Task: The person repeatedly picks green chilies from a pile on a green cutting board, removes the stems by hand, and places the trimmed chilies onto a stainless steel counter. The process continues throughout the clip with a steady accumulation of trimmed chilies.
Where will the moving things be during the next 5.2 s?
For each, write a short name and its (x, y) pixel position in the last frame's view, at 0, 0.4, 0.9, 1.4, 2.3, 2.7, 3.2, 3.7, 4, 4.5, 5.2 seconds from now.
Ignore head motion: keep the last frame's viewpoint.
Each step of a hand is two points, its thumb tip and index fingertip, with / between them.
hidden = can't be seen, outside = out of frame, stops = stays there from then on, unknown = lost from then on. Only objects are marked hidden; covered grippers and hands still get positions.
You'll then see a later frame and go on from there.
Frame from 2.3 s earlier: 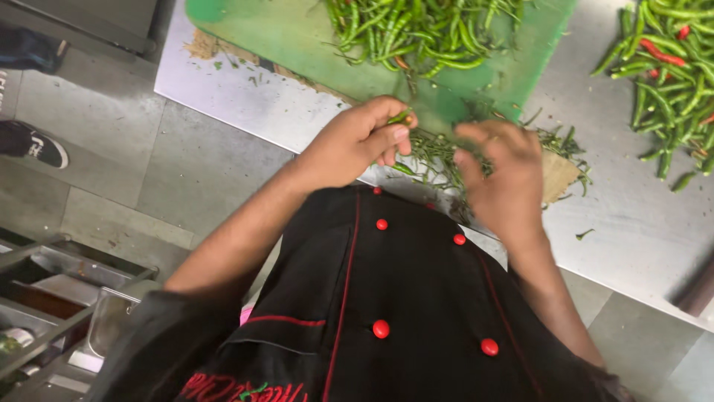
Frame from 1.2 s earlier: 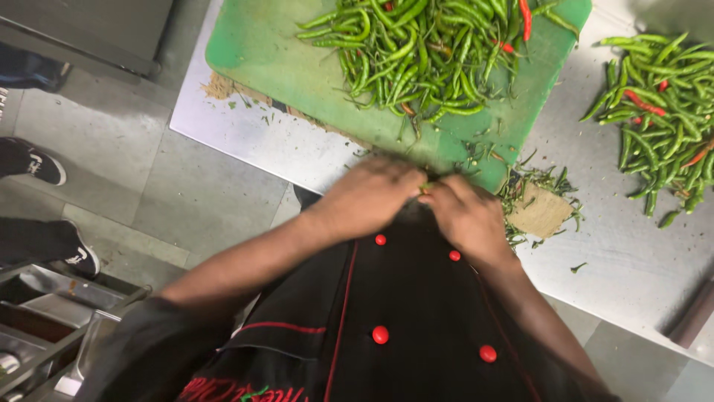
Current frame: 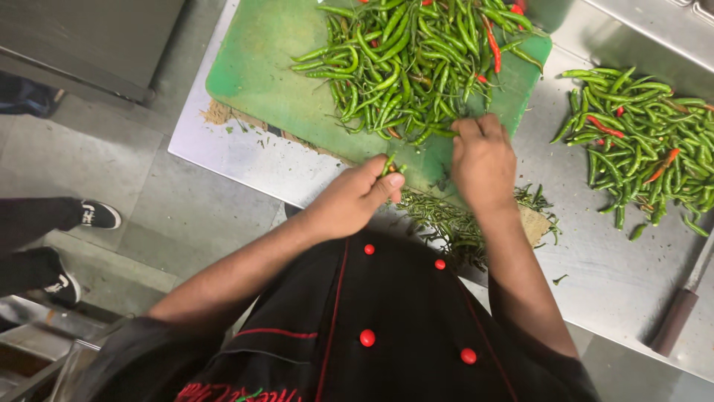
small bunch of green chilies: (389, 168) (429, 190) (434, 189) (409, 174) (478, 210) (420, 190) (370, 200) (438, 191) (432, 228) (439, 180) hidden
green chili: (445, 133) (441, 185) (433, 221) (408, 211) hidden hidden hidden hidden hidden hidden hidden
green chili: hidden hidden hidden hidden hidden hidden (447, 121) (448, 188) (439, 248) (469, 200) hidden
left hand: (401, 177)/(391, 184) (434, 199)/(425, 184) (431, 201)/(421, 187) (412, 182)/(414, 189) (467, 213)/(482, 198) (426, 203)/(432, 191) (390, 206)/(379, 196) (435, 193)/(442, 176) (433, 242)/(429, 234) (456, 193)/(455, 191) (645, 174)/outside
right hand: (455, 138)/(455, 127) (428, 203)/(434, 193) (463, 190)/(452, 208) (442, 174)/(437, 184) (480, 223)/(474, 218) (450, 237)/(450, 228) (458, 137)/(461, 123) (447, 201)/(448, 193) (450, 254)/(445, 249) (554, 201)/(557, 195) (489, 261)/(491, 246)

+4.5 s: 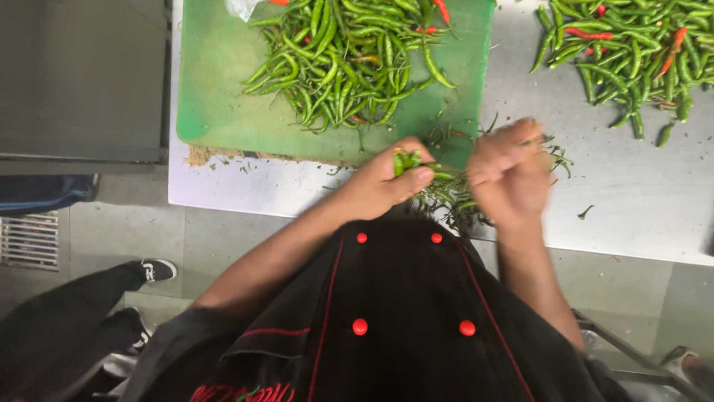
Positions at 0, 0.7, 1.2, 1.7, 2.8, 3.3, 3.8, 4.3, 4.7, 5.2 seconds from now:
green chili: hidden hidden hidden hidden hidden hidden (395, 120) (370, 98) (534, 185) (394, 49)
left hand: (425, 171)/(425, 169) (628, 91)/outside (490, 100)/(498, 81) (508, 142)/(515, 124) (486, 129)/(490, 116) (366, 172)/(366, 164) (393, 137)/(382, 108) (370, 118)/(376, 127) (511, 193)/(490, 187) (394, 79)/(412, 71)
right hand: (521, 150)/(524, 144) (474, 228)/(472, 214) (341, 362)/(261, 351) (344, 332)/(294, 335) outside (345, 78)/(352, 56) (410, 112)/(409, 109) (428, 109)/(415, 149) (449, 87)/(415, 101) (424, 104)/(411, 100)

